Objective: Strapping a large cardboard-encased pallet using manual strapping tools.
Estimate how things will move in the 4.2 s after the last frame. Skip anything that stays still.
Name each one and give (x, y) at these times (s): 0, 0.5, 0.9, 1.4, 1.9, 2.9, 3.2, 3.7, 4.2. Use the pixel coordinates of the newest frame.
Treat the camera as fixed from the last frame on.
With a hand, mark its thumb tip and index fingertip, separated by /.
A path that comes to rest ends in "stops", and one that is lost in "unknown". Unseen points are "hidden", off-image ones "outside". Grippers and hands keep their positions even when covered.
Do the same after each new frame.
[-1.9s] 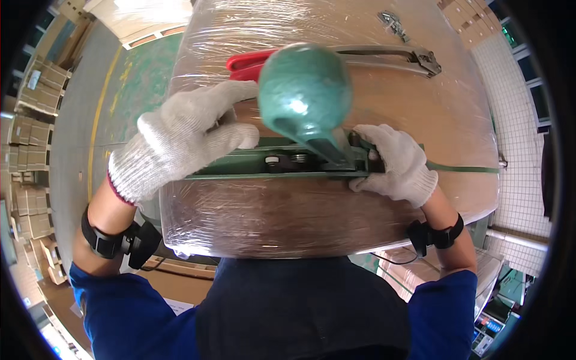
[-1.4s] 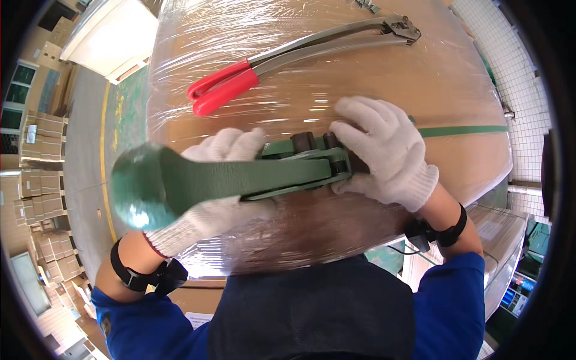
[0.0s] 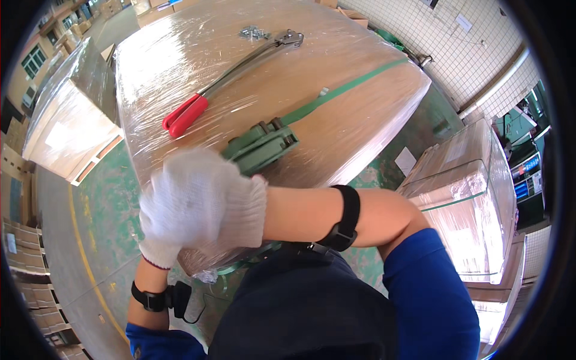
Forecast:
green strap tensioner: (256, 151) (211, 181) (220, 174) (205, 183) (195, 189) (255, 137) (261, 132) (279, 117) (236, 162)
left hand: (216, 202)/(193, 180) (215, 199)/(194, 179) (234, 188)/(212, 179) (190, 200)/(183, 187) (203, 200)/(188, 191) (208, 205)/(197, 188) (222, 201)/(182, 179) (303, 157)/(287, 116) (283, 131)/(280, 129)
right hand: (223, 122)/(210, 79) (226, 146)/(194, 109) (181, 149)/(163, 144) (208, 163)/(192, 163) (195, 171)/(179, 168) (173, 203)/(172, 189) (323, 40)/(294, 54) (344, 64)/(328, 65) outside

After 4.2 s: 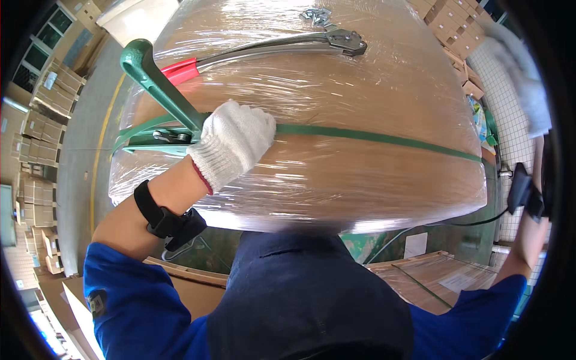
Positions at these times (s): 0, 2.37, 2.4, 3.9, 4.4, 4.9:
green plastic strap: (333, 132) (329, 131) (328, 131) (348, 127) (339, 127) (338, 130)
small metal strap seal: hidden (313, 118) (310, 117) (309, 117) (291, 122) (291, 124)
left hand: (255, 134)/(254, 129) (285, 134)/(298, 115) (285, 134)/(298, 115) (302, 149)/(310, 118) (281, 138)/(285, 123) (283, 132)/(286, 123)
right hand: (495, 46)/(485, 31) (322, 110)/(314, 101) (320, 113)/(313, 104) (329, 34)/(327, 28) (360, 37)/(359, 33) (355, 107)/(345, 94)

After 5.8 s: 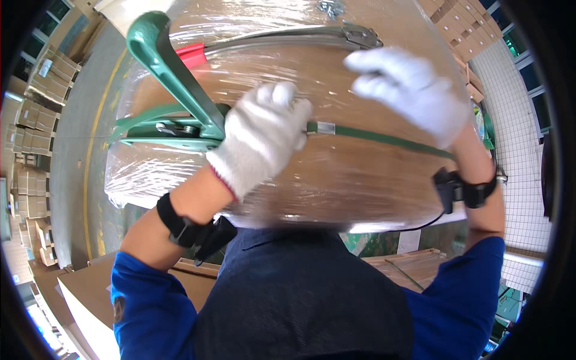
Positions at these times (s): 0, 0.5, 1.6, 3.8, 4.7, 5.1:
red-handled strap crimper: (270, 40) (264, 43) (377, 49) (279, 311) (304, 204) (346, 193)
left hand: (298, 137)/(301, 114) (130, 93)/(137, 72) (179, 67)/(198, 17) unknown
right hand: (361, 88)/(355, 63) (304, 37)/(298, 29) outside unknown

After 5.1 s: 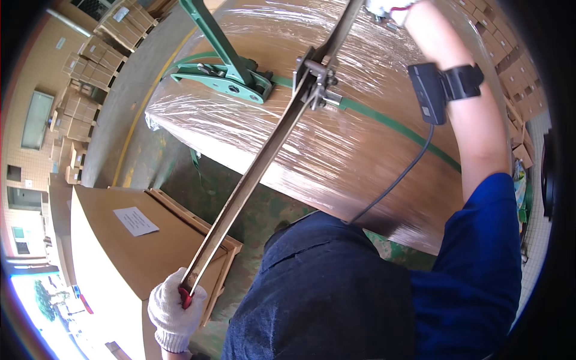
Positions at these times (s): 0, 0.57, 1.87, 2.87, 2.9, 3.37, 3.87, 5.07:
green strap tensioner: (230, 81) (230, 81) (230, 81) (230, 81) (230, 81) (250, 81) (244, 86) (247, 86)
red-handled strap crimper: (290, 117) (404, 173) (412, 183) stops
small metal strap seal: (332, 99) (332, 99) (338, 100) (301, 80) (300, 79) (282, 71) (279, 75) (279, 81)
left hand: (202, 292)/(183, 275) (300, 254)/(301, 220) (302, 141)/(298, 124) (244, 104)/(214, 65) (235, 97)/(201, 59) (237, 92)/(232, 55) (235, 100)/(223, 78) (234, 103)/(224, 75)
right hand: outside outside/(395, 3) (356, 122)/(355, 102) unknown

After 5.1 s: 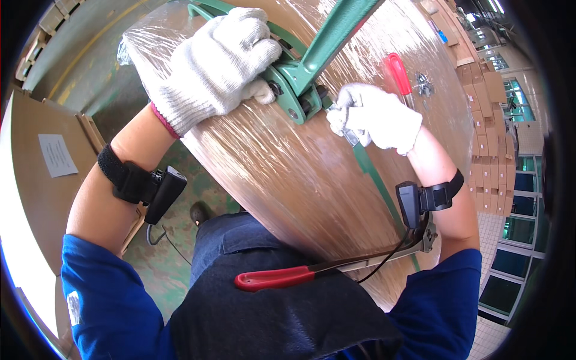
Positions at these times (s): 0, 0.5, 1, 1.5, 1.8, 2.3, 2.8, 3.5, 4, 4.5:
green strap tensioner: (286, 81) (282, 79) (288, 79) (285, 82) (287, 80) (288, 80) (287, 75) (274, 60) stops
red-handled strap crimper: (383, 256) (383, 256) (383, 256) (383, 256) (383, 256) (383, 256) (383, 256) (380, 243) (386, 268) (365, 173)
left hand: (255, 88)/(271, 50) (266, 85)/(271, 52) (276, 76)/(290, 46) (278, 73)/(287, 48) (272, 82)/(272, 55) (276, 77)/(291, 45) (273, 81)/(284, 46) (301, 282)/(285, 250) (262, 294)/(261, 263) (115, 267)/(103, 245)
right hand: (340, 115)/(341, 114) (331, 126)/(338, 96) (342, 114)/(346, 94) (344, 110)/(349, 115) (333, 128)/(349, 119) (341, 116)/(348, 92) (371, 141)/(380, 106) (409, 157)/(420, 135) (492, 188)/(487, 179) unknown

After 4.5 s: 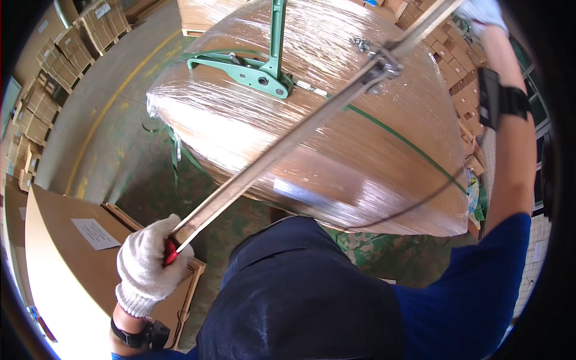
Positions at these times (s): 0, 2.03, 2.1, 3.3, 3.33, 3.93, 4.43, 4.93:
red-handled strap crimper: (337, 103) (297, 162) (272, 174) (345, 136) (353, 135) (381, 132) (361, 116) (352, 138)
left hand: (182, 249)/(172, 220) (38, 262)/(19, 211) (33, 256)/(14, 199) (236, 265)/(224, 253) (243, 260)/(231, 246) (308, 227)/(301, 205) (327, 233)/(316, 210) (302, 239)/(302, 203)

